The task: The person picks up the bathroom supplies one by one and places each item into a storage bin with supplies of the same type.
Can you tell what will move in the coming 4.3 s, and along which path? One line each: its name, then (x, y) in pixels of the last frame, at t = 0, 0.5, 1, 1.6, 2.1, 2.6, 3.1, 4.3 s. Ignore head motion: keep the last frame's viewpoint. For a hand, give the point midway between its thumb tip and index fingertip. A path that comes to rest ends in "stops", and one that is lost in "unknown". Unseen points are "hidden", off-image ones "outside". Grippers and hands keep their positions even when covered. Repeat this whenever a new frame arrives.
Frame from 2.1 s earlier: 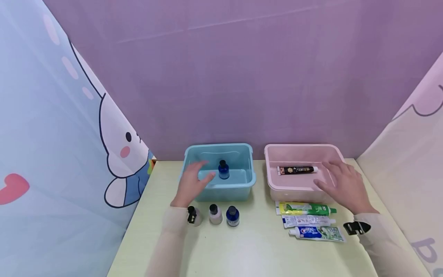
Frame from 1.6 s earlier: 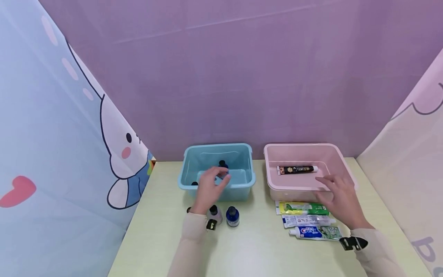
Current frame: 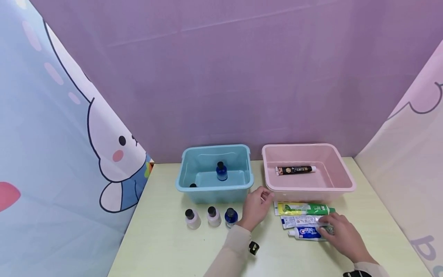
blue and green Crest toothpaste tube: (314, 233) (316, 233) (315, 234) (314, 236) (314, 237) (314, 238) (316, 233) (319, 205)
left hand: (272, 194) (271, 188) stops
right hand: (317, 228) (318, 235) (319, 238) (315, 240) (315, 240) (314, 239) (316, 235) (322, 209)

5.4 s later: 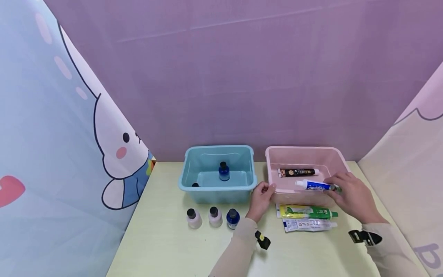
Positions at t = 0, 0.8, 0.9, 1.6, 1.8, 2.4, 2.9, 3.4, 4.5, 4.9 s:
blue and green Crest toothpaste tube: (323, 186) (320, 175) (320, 174) (315, 168) (313, 167) (309, 166) (304, 166) (302, 169) (304, 182) (304, 182)
right hand: (324, 189) (322, 177) (321, 176) (316, 171) (315, 170) (310, 167) (305, 169) stops

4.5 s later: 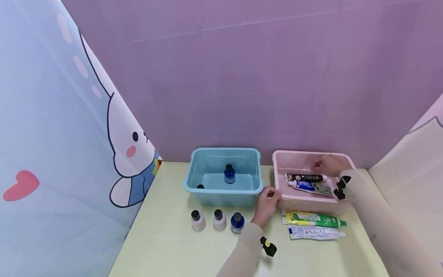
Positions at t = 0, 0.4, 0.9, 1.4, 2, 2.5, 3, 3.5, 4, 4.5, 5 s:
right hand: (311, 171) (314, 173) (318, 183) (320, 198) (320, 213) (317, 225) (313, 232) (313, 235) (312, 237) stops

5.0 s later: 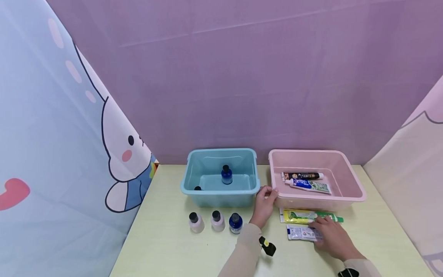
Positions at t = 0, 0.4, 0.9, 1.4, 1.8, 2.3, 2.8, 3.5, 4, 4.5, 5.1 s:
white and blue toothpaste tube: (314, 234) (315, 234) (317, 230) (321, 226) (323, 223) (325, 219) (326, 214) (328, 208) (329, 203) (326, 195) (323, 187)
right hand: (311, 236) (312, 236) (316, 234) (320, 229) (323, 226) (324, 221) (325, 216) (327, 211) (329, 205) (326, 197) (323, 188)

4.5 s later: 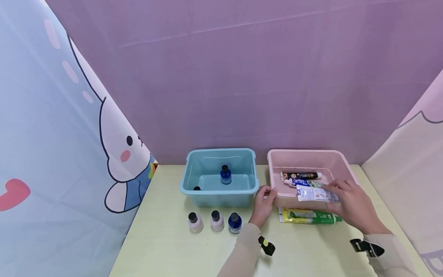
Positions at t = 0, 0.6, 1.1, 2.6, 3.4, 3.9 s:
white and blue toothpaste tube: (325, 195) (322, 187) (316, 181) (310, 171) (307, 170) (305, 170)
right hand: (324, 196) (321, 188) (318, 181) (311, 173) (308, 171) (307, 171)

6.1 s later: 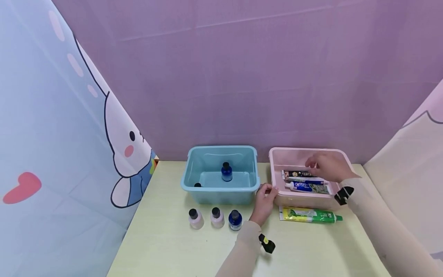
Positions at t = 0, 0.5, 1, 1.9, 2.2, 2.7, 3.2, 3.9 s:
right hand: (306, 170) (313, 179) (314, 194) (310, 217) stops

